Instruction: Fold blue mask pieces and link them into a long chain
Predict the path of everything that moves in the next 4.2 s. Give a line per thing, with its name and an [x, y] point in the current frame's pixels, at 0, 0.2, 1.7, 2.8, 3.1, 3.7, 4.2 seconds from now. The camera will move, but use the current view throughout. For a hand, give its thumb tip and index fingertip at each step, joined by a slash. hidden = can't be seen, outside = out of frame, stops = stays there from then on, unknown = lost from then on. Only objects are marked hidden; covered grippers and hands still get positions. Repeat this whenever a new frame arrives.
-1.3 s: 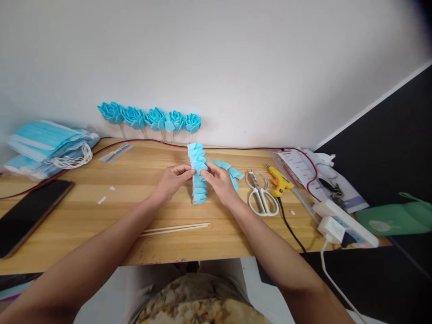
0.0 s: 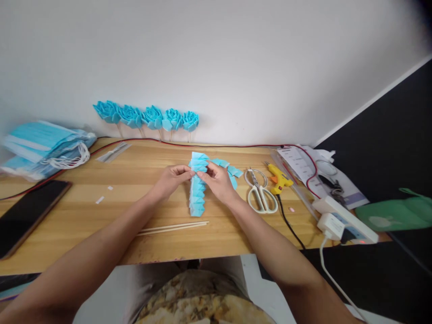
long chain of folded blue mask petals: [198, 184] [198, 184] [195, 189] [187, 194] stops
right hand: [197, 172]/[196, 171] [199, 171]/[199, 173] [202, 166]/[200, 158] [198, 173]/[195, 160] [198, 173]/[194, 160] [198, 172]/[196, 160] [203, 165]/[198, 161]

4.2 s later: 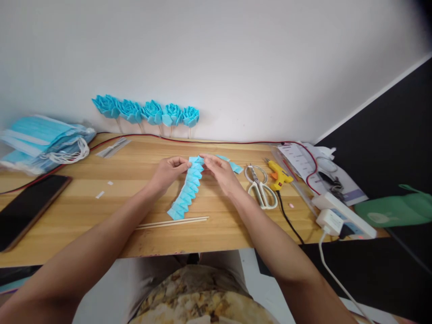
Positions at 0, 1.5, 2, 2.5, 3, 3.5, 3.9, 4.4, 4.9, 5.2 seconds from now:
long chain of folded blue mask petals: [190, 189] [187, 192] [186, 189] [176, 165] [167, 162] stops
left hand: [195, 165]/[190, 168] [192, 162]/[189, 169] [188, 158]/[184, 167] [160, 144]/[160, 149] [138, 143]/[134, 130] [165, 182]/[174, 174] [167, 184]/[176, 183] [168, 181]/[178, 179] [172, 182]/[179, 183] [167, 179]/[177, 178]
right hand: [204, 160]/[198, 156] [202, 162]/[197, 155] [200, 163]/[195, 156] [201, 162]/[197, 158] [211, 157]/[206, 151] [197, 176]/[186, 172] [198, 176]/[187, 174] [196, 179]/[184, 181] stops

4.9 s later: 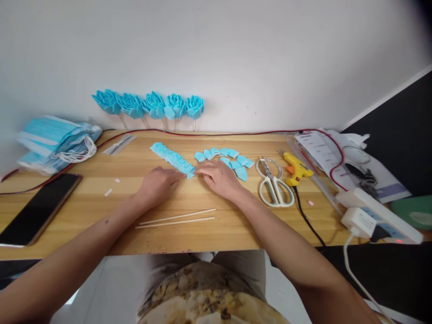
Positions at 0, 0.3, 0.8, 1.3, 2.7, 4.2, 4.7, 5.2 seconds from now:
small folded blue mask petal: hidden hidden hidden hidden [210, 155] [202, 163] [200, 162] [202, 159]
left hand: [178, 179]/[186, 179] [173, 176]/[183, 174] [178, 179]/[185, 178] [178, 177]/[182, 173] [209, 159]/[206, 166] [199, 162]/[194, 173] [195, 160]/[192, 169] [200, 167]/[202, 171]
right hand: [206, 174]/[192, 175] [204, 175]/[191, 178] [207, 172]/[193, 170] [212, 162]/[204, 152] [212, 162]/[210, 151] [213, 155]/[208, 166] [207, 165]/[207, 171] [208, 164]/[207, 169]

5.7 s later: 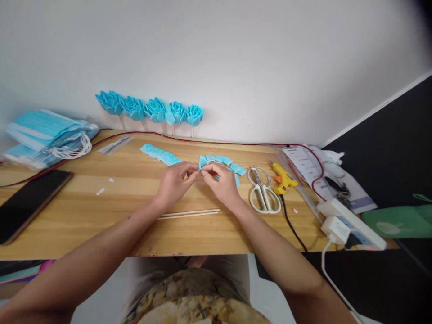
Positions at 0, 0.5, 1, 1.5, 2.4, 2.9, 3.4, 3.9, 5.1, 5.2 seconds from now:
left hand: [196, 171]/[199, 172] [195, 173]/[197, 177] [196, 173]/[198, 177] [196, 171]/[197, 174] [200, 174]/[191, 177] [197, 171]/[192, 174] [196, 168]/[192, 172] [197, 171]/[199, 170] [196, 171]/[196, 175] [194, 168]/[194, 173]

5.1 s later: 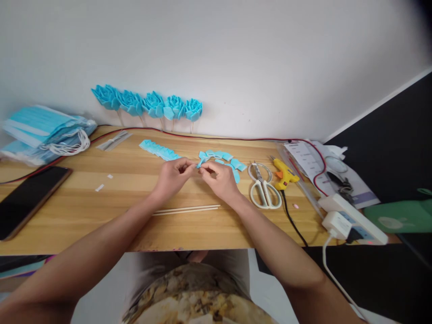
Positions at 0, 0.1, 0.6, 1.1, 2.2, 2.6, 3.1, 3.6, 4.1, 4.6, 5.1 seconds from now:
left hand: [196, 166]/[196, 171] [194, 163]/[193, 169] [109, 159]/[108, 166] [117, 162]/[117, 159] [202, 164]/[193, 170] [197, 163]/[194, 167] [195, 165]/[197, 166] [194, 166]/[197, 167] [194, 167]/[196, 168] [197, 167]/[196, 168] [196, 163]/[194, 169]

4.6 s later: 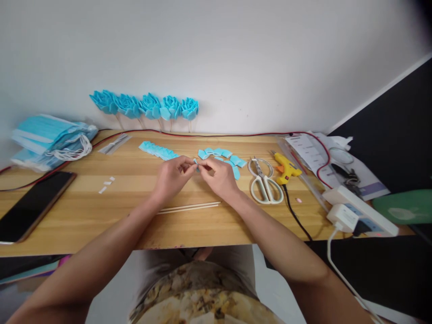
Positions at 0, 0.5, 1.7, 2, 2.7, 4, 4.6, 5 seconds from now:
right hand: [200, 167]/[195, 167] [200, 165]/[197, 166] [203, 160]/[201, 166] [203, 161]/[199, 162] [199, 164]/[197, 169] [207, 155]/[201, 157] [198, 167]/[200, 170] [198, 168]/[203, 174]

